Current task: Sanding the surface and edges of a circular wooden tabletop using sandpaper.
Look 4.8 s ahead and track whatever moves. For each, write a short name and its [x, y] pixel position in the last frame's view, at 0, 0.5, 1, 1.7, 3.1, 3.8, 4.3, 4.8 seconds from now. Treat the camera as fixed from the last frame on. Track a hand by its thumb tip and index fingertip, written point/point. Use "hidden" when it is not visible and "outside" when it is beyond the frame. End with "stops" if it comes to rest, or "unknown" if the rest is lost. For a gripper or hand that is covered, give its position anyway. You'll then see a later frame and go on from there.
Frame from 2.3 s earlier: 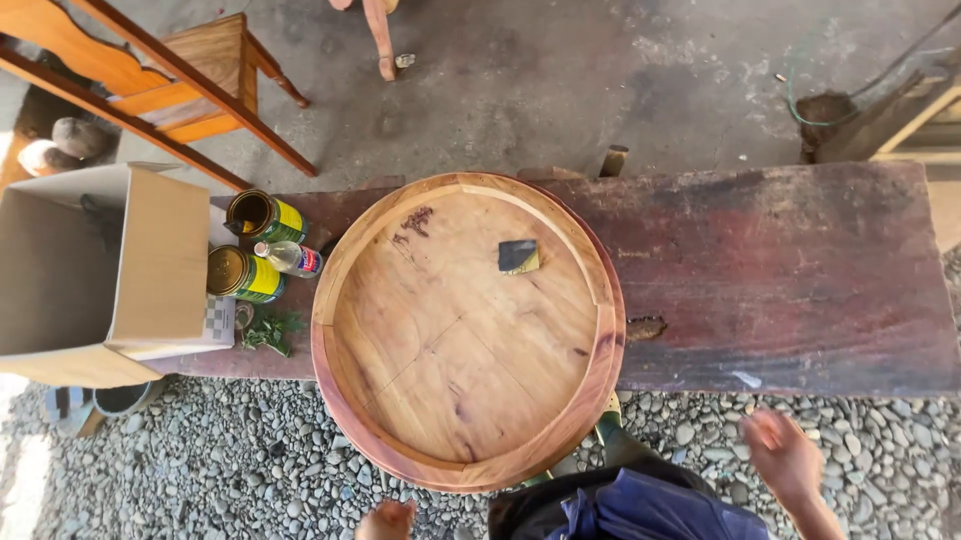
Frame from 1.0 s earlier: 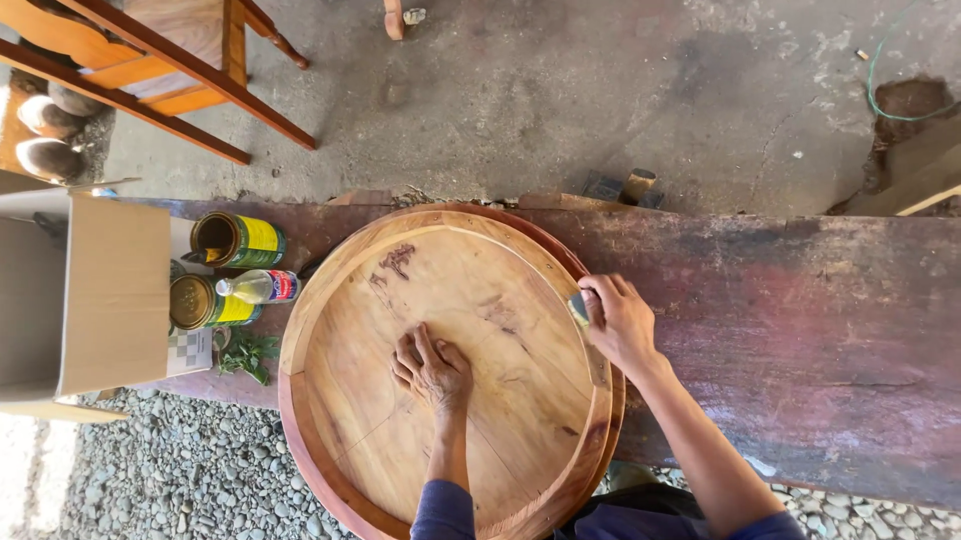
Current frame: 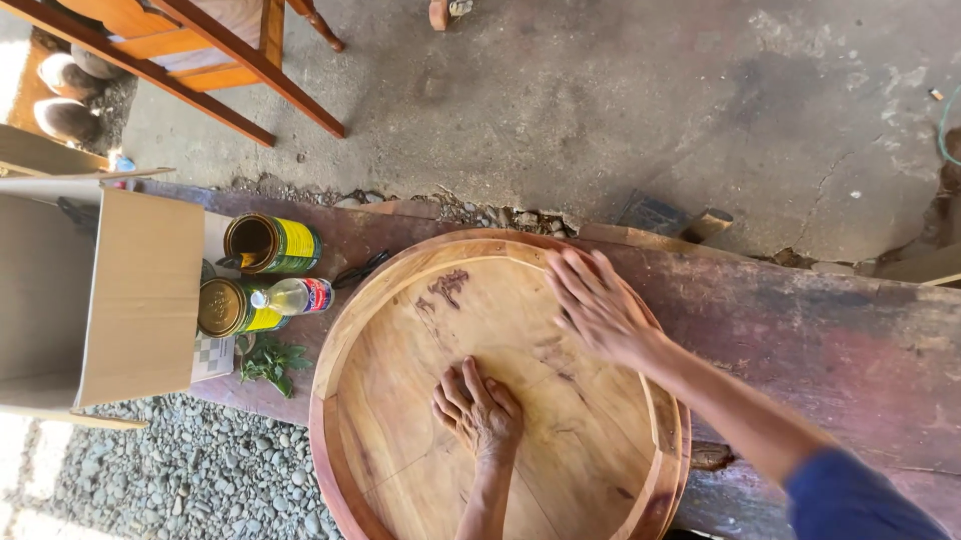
folded sandpaper piece: hidden hidden hidden [598, 341] hidden hidden [698, 498] [723, 519]
left hand: [490, 381]/[467, 359] [491, 380]/[467, 357] [490, 382]/[468, 360] [496, 382]/[472, 361] [496, 386]/[471, 364] [496, 389]/[471, 366] [494, 395]/[462, 373] [496, 431]/[477, 395]
right hand: [552, 317]/[548, 269] [628, 428]/[638, 372] [594, 336]/[602, 286] [580, 351]/[573, 302] [570, 291]/[575, 240] [649, 349]/[664, 301] [737, 509]/[715, 465] outside/[727, 531]

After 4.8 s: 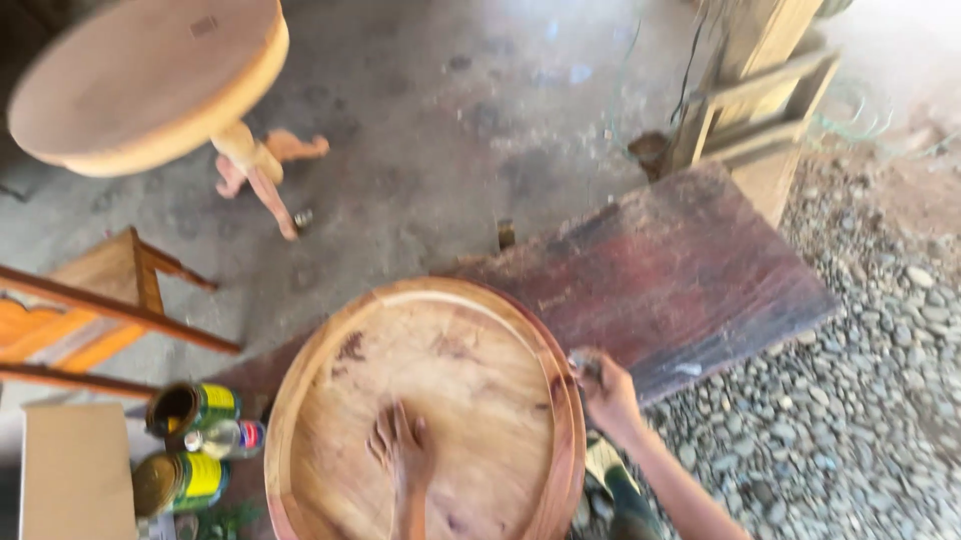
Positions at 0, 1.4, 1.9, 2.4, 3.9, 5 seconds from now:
folded sandpaper piece: [584, 366] [572, 404] [580, 417] hidden hidden hidden
left hand: [421, 418]/[395, 399] [426, 511]/[415, 499] [447, 518]/[439, 502] [459, 459]/[441, 434] [471, 440]/[448, 420] [484, 352]/[448, 342]
right hand: [585, 374]/[574, 359] [575, 410]/[574, 391] [576, 426]/[574, 398] [557, 423]/[540, 395] [551, 336]/[544, 312] [464, 295]/[461, 271]

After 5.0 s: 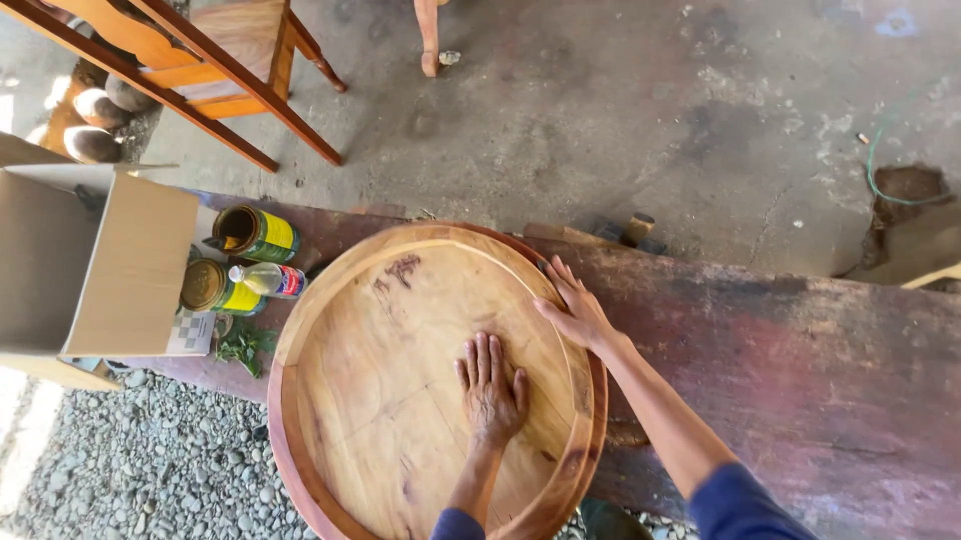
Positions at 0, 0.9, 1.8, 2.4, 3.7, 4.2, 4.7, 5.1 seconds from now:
folded sandpaper piece: hidden hidden hidden hidden outside [316, 473] [309, 439] [304, 497]
left hand: [520, 371]/[490, 338] [516, 367]/[485, 333] [518, 371]/[487, 337] [512, 373]/[484, 338] outside/[334, 539] [324, 487]/[306, 467] [322, 462]/[318, 438] [320, 510]/[296, 493]
right hand: [535, 301]/[551, 262] [486, 245]/[480, 226] [556, 288]/[558, 283] [582, 339]/[583, 334] outside/[352, 534] outside/[406, 525] outside/[384, 500] outside/[389, 492]

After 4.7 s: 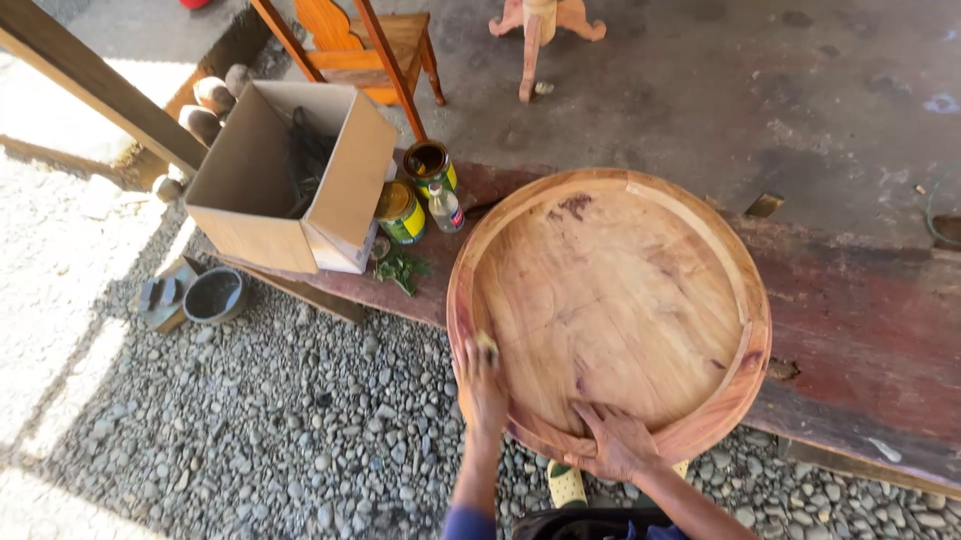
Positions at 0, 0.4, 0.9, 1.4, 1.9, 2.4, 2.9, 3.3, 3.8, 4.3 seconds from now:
folded sandpaper piece: [485, 348] [494, 390] [481, 379] [471, 355] [478, 262] [490, 234] [494, 224] [481, 245] [488, 244] [503, 232]
left hand: [496, 369]/[492, 349] [506, 405]/[488, 385] [490, 392]/[478, 376] [479, 372]/[471, 354] [478, 278]/[477, 258] [492, 245]/[488, 232] [491, 240]/[492, 223] [483, 257]/[486, 236] [493, 261]/[495, 239] [504, 252]/[510, 223]
right hand: [565, 462]/[572, 400] [564, 453]/[573, 395] [577, 454]/[581, 397] [570, 439]/[586, 399] [619, 389]/[661, 365] [657, 388]/[720, 377] [704, 394]/[761, 403] [700, 392]/[759, 398] stops

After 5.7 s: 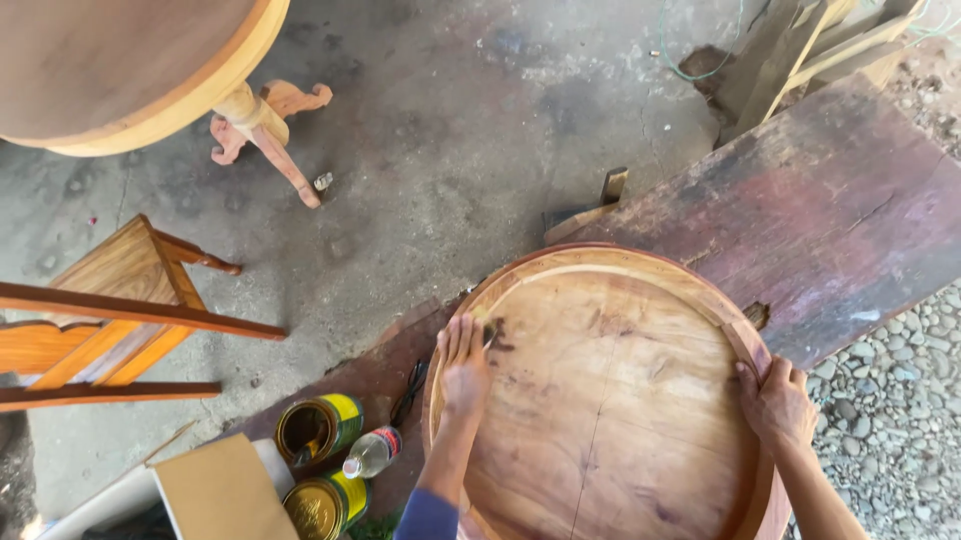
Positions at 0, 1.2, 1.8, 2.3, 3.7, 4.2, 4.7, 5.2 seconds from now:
folded sandpaper piece: [485, 333] [637, 260] [662, 261] [527, 262] [422, 374] [432, 461] [443, 455] [448, 421]
left hand: [481, 346]/[475, 320] [633, 278]/[629, 243] [662, 278]/[664, 265] [533, 265]/[534, 267] [427, 381]/[424, 372] [445, 469]/[444, 466] [443, 453]/[432, 435] [452, 418]/[442, 397]
right hand: [740, 366]/[776, 362] [742, 364]/[771, 360] [741, 363]/[771, 360] [742, 367]/[773, 363] [731, 359]/[770, 358] [736, 417]/[794, 379] [754, 443]/[802, 406] [763, 444]/[807, 405]

